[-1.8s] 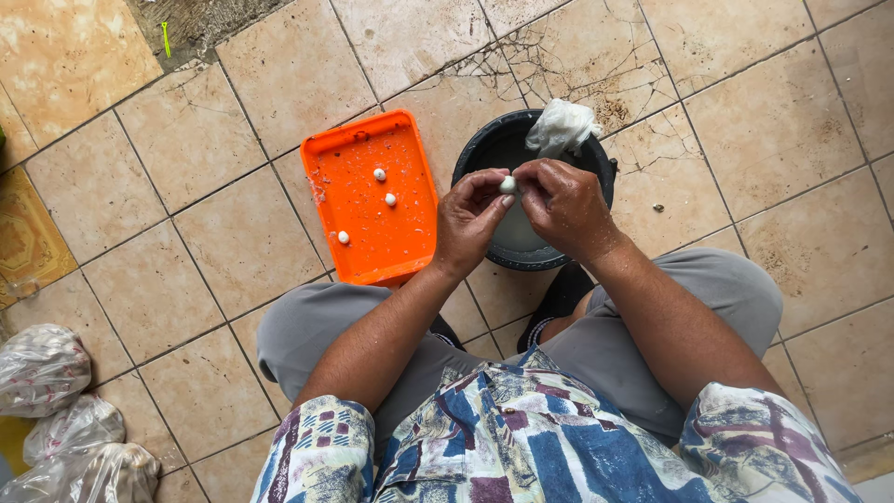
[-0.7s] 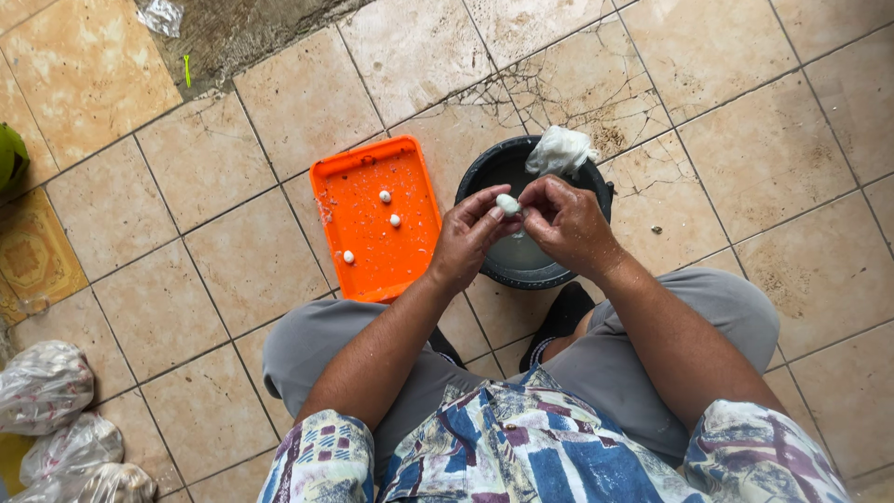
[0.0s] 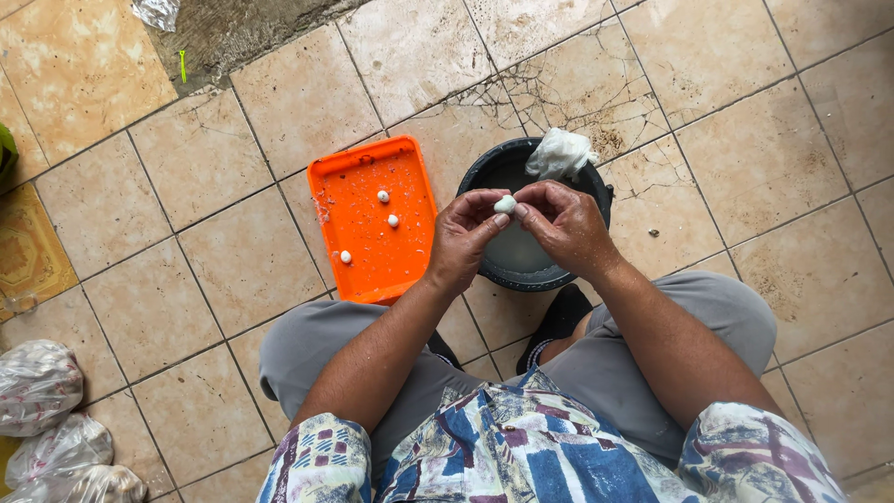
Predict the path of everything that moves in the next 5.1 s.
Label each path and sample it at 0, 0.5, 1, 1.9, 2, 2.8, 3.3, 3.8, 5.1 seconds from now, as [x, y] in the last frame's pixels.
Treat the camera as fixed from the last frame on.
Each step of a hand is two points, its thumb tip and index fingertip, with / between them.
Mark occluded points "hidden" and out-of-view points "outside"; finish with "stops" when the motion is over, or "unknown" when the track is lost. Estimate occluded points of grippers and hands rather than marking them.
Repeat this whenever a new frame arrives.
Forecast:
small quail egg: [506, 204] [512, 212] [502, 204] [510, 211] [509, 210] [512, 215] [516, 220] [513, 218] [509, 214]
left hand: [504, 218]/[503, 196] [512, 227]/[510, 208] [491, 207]/[500, 191] [493, 211]/[509, 194] [494, 208]/[509, 194] [512, 219]/[514, 205] [515, 227]/[518, 206] [510, 224]/[520, 204] [505, 219]/[504, 206]

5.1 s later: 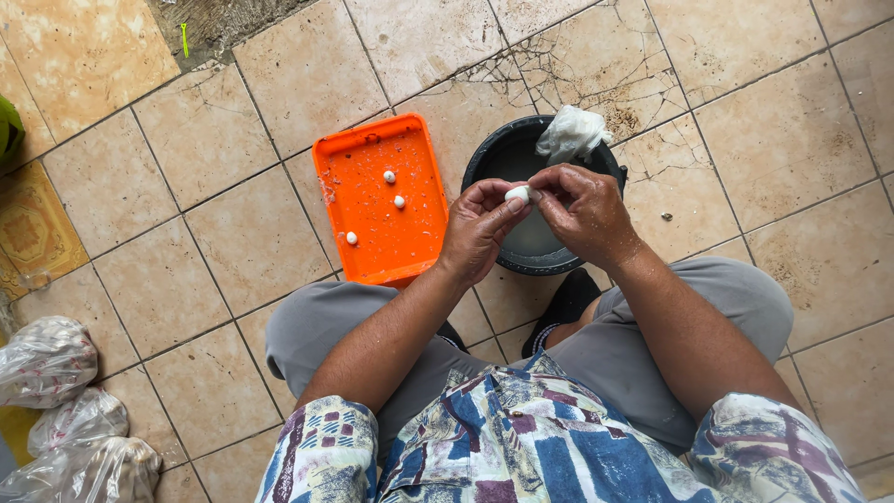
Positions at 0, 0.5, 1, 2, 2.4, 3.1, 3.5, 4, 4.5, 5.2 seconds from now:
small quail egg: [518, 196] [517, 191] [514, 189] [518, 199] [497, 192] [409, 216] [377, 224] stops
left hand: [515, 201]/[514, 188] [510, 197]/[517, 175] [510, 196]/[520, 171] [525, 206]/[527, 189] [490, 180]/[513, 162] [387, 172]/[363, 184] [534, 198]/[535, 189] [519, 204]/[520, 192] [543, 215]/[540, 194] [544, 203]/[546, 191]
right hand: [534, 193]/[533, 186] [533, 202]/[533, 196] [550, 178]/[539, 171] [532, 195]/[528, 184] [558, 168]/[547, 161] [523, 205]/[526, 201] [499, 182]/[498, 174] [490, 191]/[488, 179] [490, 226]/[485, 213] [542, 217]/[529, 201]

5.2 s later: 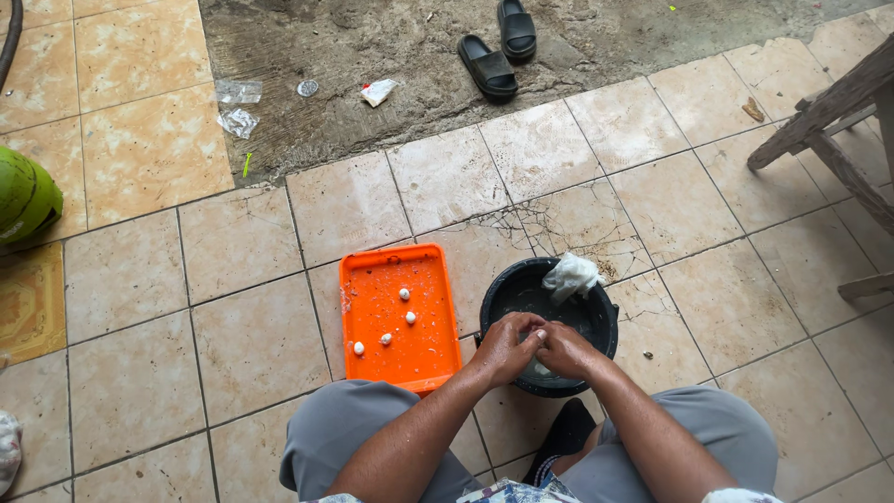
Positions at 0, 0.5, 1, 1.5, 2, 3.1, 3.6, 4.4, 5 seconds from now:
small quail egg: hidden hidden hidden hidden hidden hidden hidden [538, 303] [518, 304]
left hand: [541, 334]/[541, 324] [535, 331]/[535, 323] [520, 320]/[520, 313] [544, 342]/[548, 330] [541, 338]/[546, 326] [546, 348]/[552, 336] [545, 348]/[549, 335] [531, 322]/[531, 300] [515, 309]/[519, 300]
right hand: [534, 349]/[521, 333] [518, 344]/[527, 316] [497, 342]/[491, 337] [481, 354]/[476, 336] [497, 332]/[500, 326] [478, 353]/[474, 327] [477, 342]/[475, 321] [547, 305]/[540, 297] [531, 307]/[523, 297]

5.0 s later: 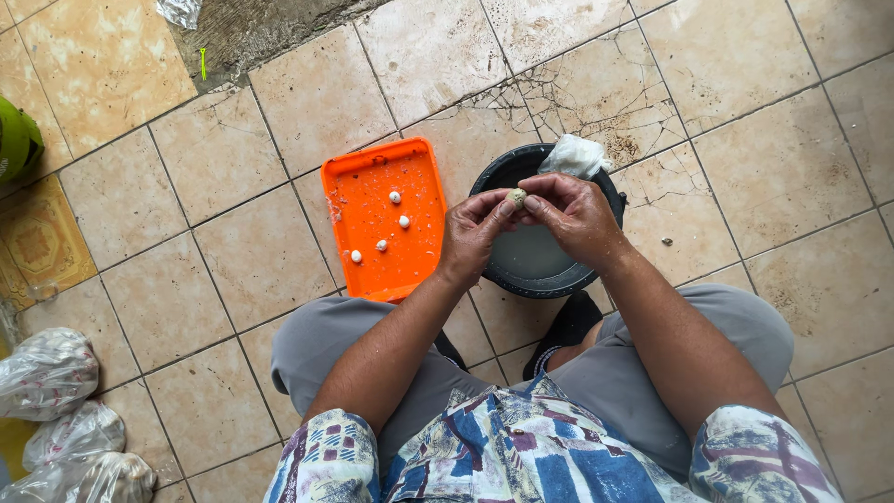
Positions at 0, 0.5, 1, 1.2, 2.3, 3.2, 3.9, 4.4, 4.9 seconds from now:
left hand: [513, 203]/[519, 191] [506, 204]/[514, 186] [506, 209]/[500, 182] [503, 209]/[499, 182] [518, 220]/[523, 195] [512, 214]/[509, 194] [509, 209]/[510, 193] [511, 212]/[511, 197] [498, 205]/[507, 189]
right hand: [528, 200]/[521, 189] [519, 207]/[517, 201] [512, 192]/[515, 188] [512, 190]/[515, 184] [527, 201]/[527, 197] [522, 206]/[520, 199] [536, 200]/[532, 197] stops

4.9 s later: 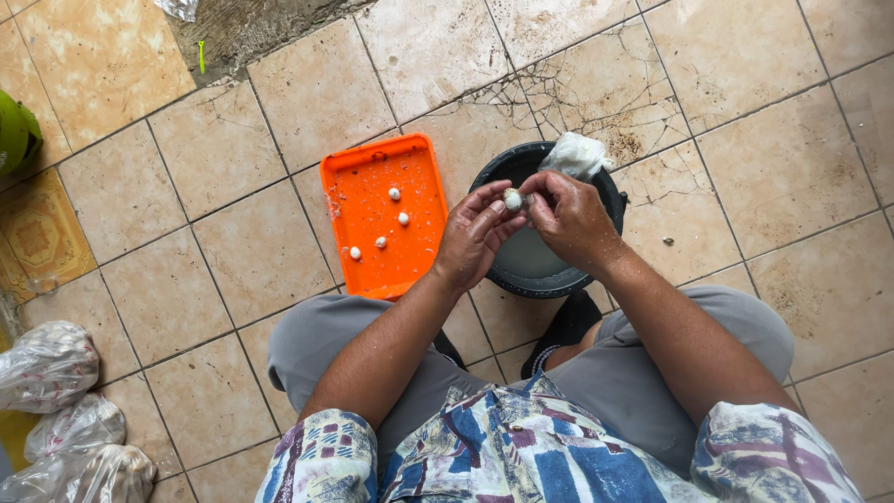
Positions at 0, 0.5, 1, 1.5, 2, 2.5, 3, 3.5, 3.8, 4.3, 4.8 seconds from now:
left hand: [498, 203]/[508, 187] [514, 209]/[519, 193] [517, 214]/[518, 198] [511, 209]/[525, 196] [511, 214]/[525, 202] [511, 206]/[512, 182] [514, 214]/[512, 199] [510, 208]/[510, 179] [515, 211]/[510, 182] [516, 206]/[514, 181] [520, 208]/[517, 182]
right hand: [533, 196]/[527, 191] [547, 196]/[543, 187] [532, 196]/[529, 191] [540, 202]/[535, 191] [536, 193]/[531, 188] [535, 192]/[532, 182] [526, 198]/[522, 190] [533, 191]/[528, 184] [548, 182]/[532, 183] [521, 195]/[519, 186] [530, 186]/[523, 180]

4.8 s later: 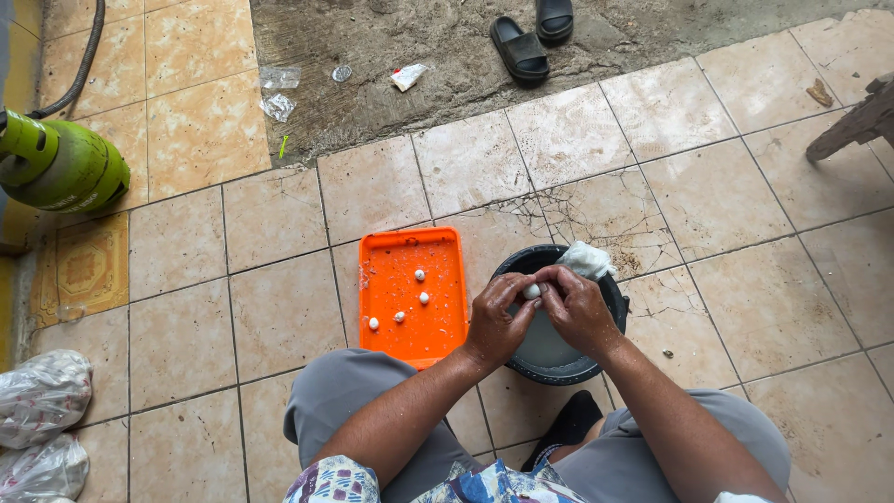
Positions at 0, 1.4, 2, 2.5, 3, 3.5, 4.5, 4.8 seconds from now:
small quail egg: [531, 291] [449, 282] [406, 307] stops
left hand: [533, 303]/[532, 280] [448, 260]/[450, 265] [515, 295]/[520, 283] [545, 300]/[550, 297] [543, 289]/[548, 287] [543, 284]/[551, 283] [539, 300]/[544, 294] [526, 285]/[524, 265]
right hand: [542, 285]/[536, 280] [536, 330]/[526, 319] [504, 326]/[492, 319] [520, 326]/[503, 314] [511, 327]/[509, 323] [529, 308]/[528, 301] [499, 339]/[497, 321] [553, 273]/[549, 264]

